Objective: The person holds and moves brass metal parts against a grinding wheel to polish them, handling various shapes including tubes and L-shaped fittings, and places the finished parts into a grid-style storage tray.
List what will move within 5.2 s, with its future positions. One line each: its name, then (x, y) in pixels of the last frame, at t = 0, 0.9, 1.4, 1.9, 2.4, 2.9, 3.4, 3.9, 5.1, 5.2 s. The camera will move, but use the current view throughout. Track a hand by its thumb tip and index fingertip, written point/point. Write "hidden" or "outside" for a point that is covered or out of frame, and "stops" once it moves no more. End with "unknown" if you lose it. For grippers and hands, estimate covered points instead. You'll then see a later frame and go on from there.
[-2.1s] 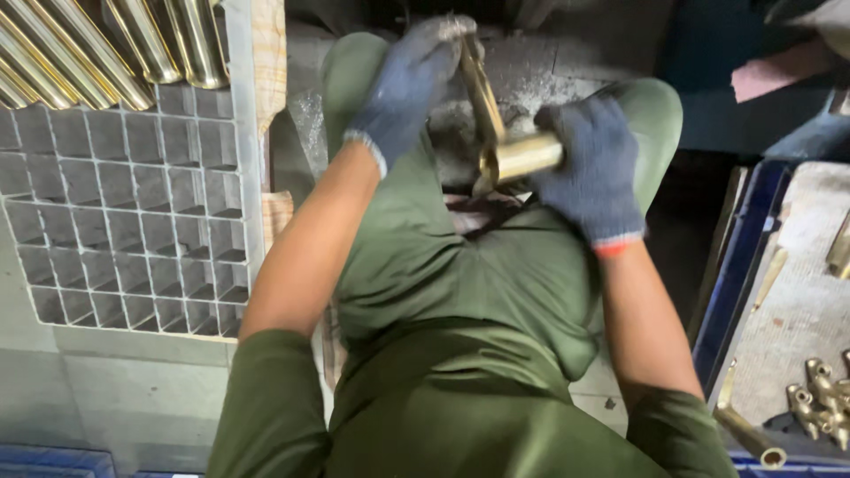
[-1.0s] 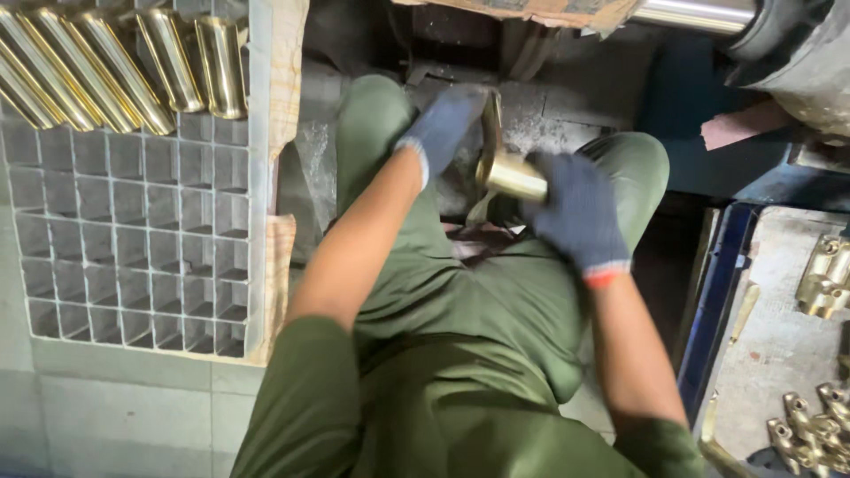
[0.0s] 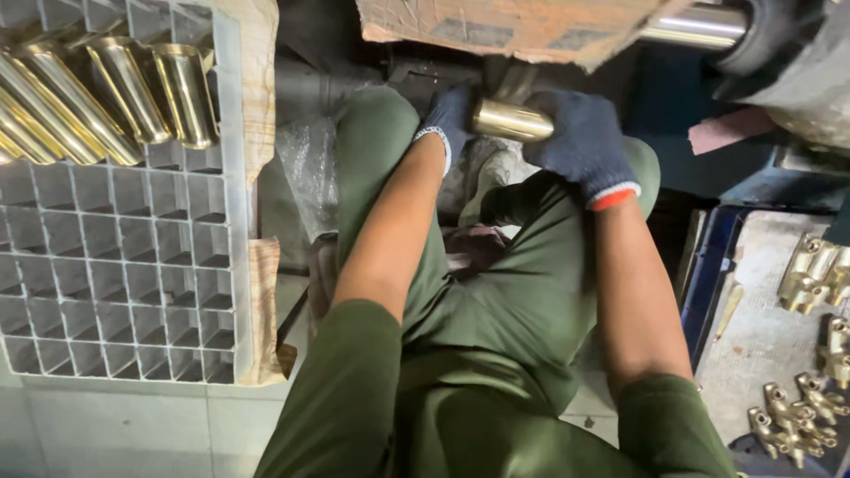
L-shaped brass faucet body: (510, 119) (492, 317) (523, 165) (509, 113) (495, 240) (479, 265) (465, 243) (477, 116) (508, 250) (511, 270)
left hand: (478, 113)/(477, 102) (513, 195)/(527, 174) (480, 147)/(485, 163) (479, 100)/(495, 101) (482, 284)/(483, 243) (493, 299)/(483, 257) (465, 239)/(460, 213) (460, 121)/(464, 98) (500, 302)/(474, 267) (484, 284)/(462, 256)
right hand: (527, 143)/(526, 107) (505, 344)/(506, 294) (524, 203)/(532, 164) (516, 144)/(525, 113) (488, 288)/(512, 242) (508, 339)/(528, 267) (495, 262)/(506, 210) (499, 146)/(501, 111) (513, 262)/(492, 238) (519, 263)/(494, 240)

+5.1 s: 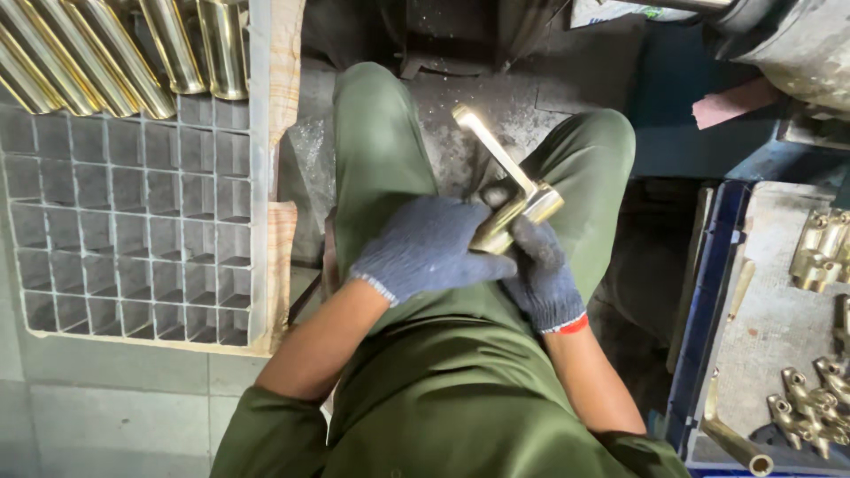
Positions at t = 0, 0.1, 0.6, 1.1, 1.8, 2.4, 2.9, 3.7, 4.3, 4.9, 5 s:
L-shaped brass faucet body: (515, 216) (518, 236) (535, 257) (508, 201) (518, 213) (507, 132) (509, 133) (497, 132) (492, 118) (493, 128) (496, 126)
left hand: (506, 267)/(480, 234) (490, 248)/(468, 222) (466, 197)/(469, 145) (491, 125)/(509, 102) (483, 134)/(505, 107) (490, 66)/(498, 76) (478, 63)/(496, 86) (469, 73)/(487, 83) (466, 57)/(484, 73) (471, 60)/(490, 66) (470, 56)/(492, 65)
right hand: (520, 228)/(499, 206) (526, 229)/(502, 208) (519, 273)/(523, 241) (508, 209)/(487, 191) (485, 236)/(493, 213) (486, 142)/(493, 117) (483, 156)/(493, 124) (481, 159)/(481, 141) (476, 135)/(474, 117) (477, 150)/(474, 121) (480, 142)/(476, 119)

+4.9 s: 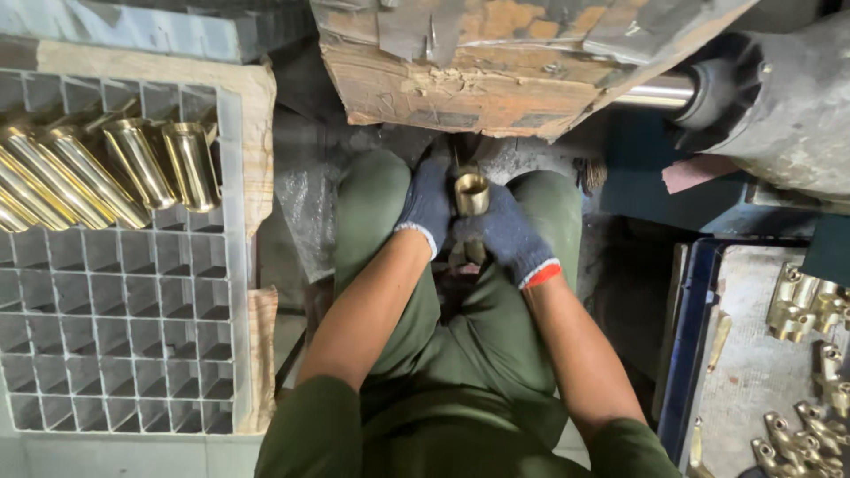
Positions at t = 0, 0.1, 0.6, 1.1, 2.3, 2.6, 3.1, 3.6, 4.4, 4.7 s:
L-shaped brass faucet body: (471, 203) (475, 199) (488, 256) (494, 235) (472, 182) (491, 293) (528, 387) (498, 182) (505, 192) (510, 325)
left hand: (446, 140)/(465, 143) (446, 134)/(468, 139) (452, 212)/(464, 192) (443, 159)/(484, 173) (438, 127)/(456, 133) (379, 245)/(425, 218) (350, 365)/(406, 350) (389, 209)/(405, 179) (396, 199)/(412, 174) (373, 315)/(396, 290)
right hand: (458, 229)/(453, 200) (459, 220)/(455, 196) (467, 298)/(480, 279) (478, 256)/(471, 228) (454, 207)/(453, 184) (477, 325)/(488, 285) (516, 387)/(540, 357) (487, 194)/(497, 169) (490, 200)/(498, 186) (490, 337)/(509, 305)

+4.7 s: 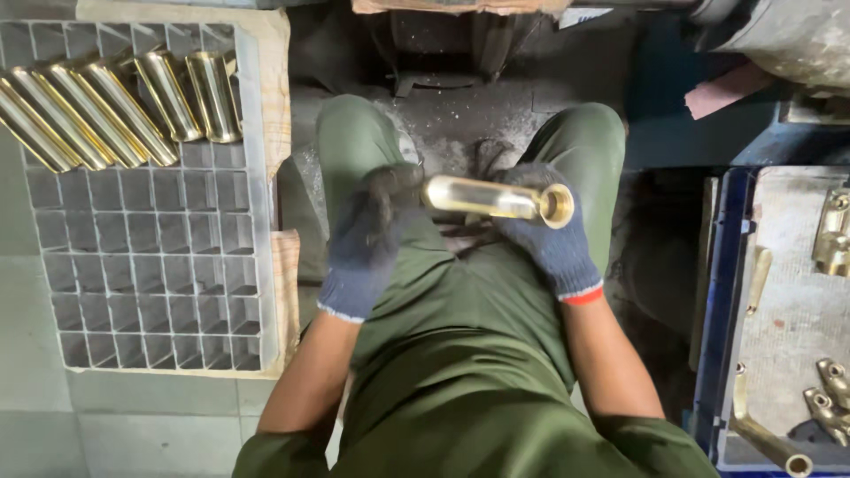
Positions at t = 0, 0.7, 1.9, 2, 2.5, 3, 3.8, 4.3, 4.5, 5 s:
L-shaped brass faucet body: (511, 202) (480, 254) (512, 131) (510, 96) (486, 80) (494, 86) (494, 133) (492, 92) (487, 88) (479, 131)
left hand: (374, 196)/(396, 175) (346, 170)/(393, 126) (447, 142)/(468, 133) (455, 126)/(464, 131) (444, 93)/(447, 102) (454, 120)/(452, 116) (444, 135)/(452, 119) (430, 127)/(428, 118) (432, 121)/(434, 114) (429, 141)/(442, 147)
right hand: (493, 220)/(511, 186) (472, 308)/(451, 275) (556, 143)/(552, 116) (549, 107)/(549, 74) (528, 49)/(518, 60) (529, 37)/(517, 72) (543, 144)/(538, 111) (536, 63)/(523, 79) (534, 49)/(520, 74) (526, 115)/(513, 130)

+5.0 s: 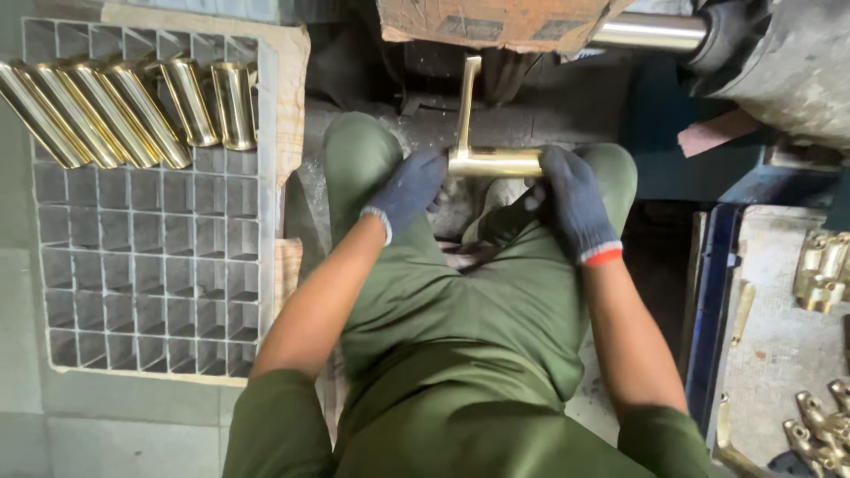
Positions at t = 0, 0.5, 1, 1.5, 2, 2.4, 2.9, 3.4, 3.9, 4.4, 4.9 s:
L-shaped brass faucet body: (494, 162) (512, 123) (479, 117) (464, 114) (463, 113) (479, 116) (487, 109) (486, 116) (490, 114) (506, 114) (487, 116)
left hand: (441, 165)/(454, 172) (464, 125)/(469, 96) (425, 111)/(435, 104) (410, 115)/(420, 113) (414, 120)/(422, 121) (426, 127)/(430, 125) (429, 137)/(426, 136) (427, 142)/(426, 141) (436, 143)/(434, 135) (453, 140)/(452, 134) (439, 121)/(447, 132)
right hand: (545, 155)/(530, 166) (553, 116)/(542, 123) (524, 114)/(514, 121) (515, 111)/(509, 115) (510, 112)/(499, 123) (526, 112)/(510, 110) (531, 111)/(511, 111) (522, 114)/(507, 120) (522, 114)/(508, 121) (540, 109)/(525, 116) (526, 114)/(509, 121)

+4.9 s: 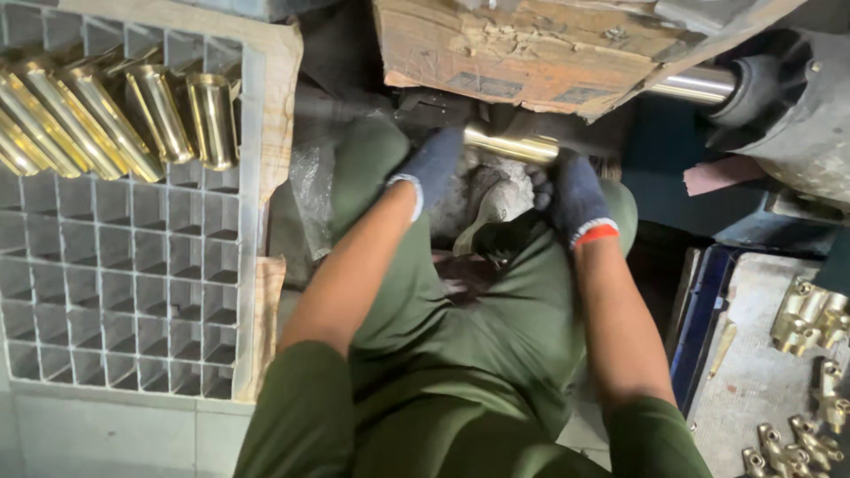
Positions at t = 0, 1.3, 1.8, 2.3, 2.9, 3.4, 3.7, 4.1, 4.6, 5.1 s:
L-shaped brass faucet body: (511, 145) (547, 151) (520, 143) (491, 129) (485, 131) (490, 286) (496, 316) (511, 270) (509, 156) (500, 171)
left hand: (459, 139)/(465, 151) (481, 137)/(490, 161) (462, 172)/(469, 133) (436, 157)/(436, 126) (435, 115)/(441, 134) (423, 284)/(427, 279) (426, 313)/(437, 293) (435, 250)/(453, 241) (455, 146)/(462, 148) (452, 200)/(450, 164)
right hand: (553, 152)/(534, 157) (588, 163)/(570, 171) (577, 152)/(557, 165) (553, 139)/(531, 156) (540, 139)/(525, 150) (544, 289)/(530, 269) (556, 314)/(538, 293) (561, 272)/(544, 262) (556, 167)/(540, 160) (546, 204)/(544, 193)

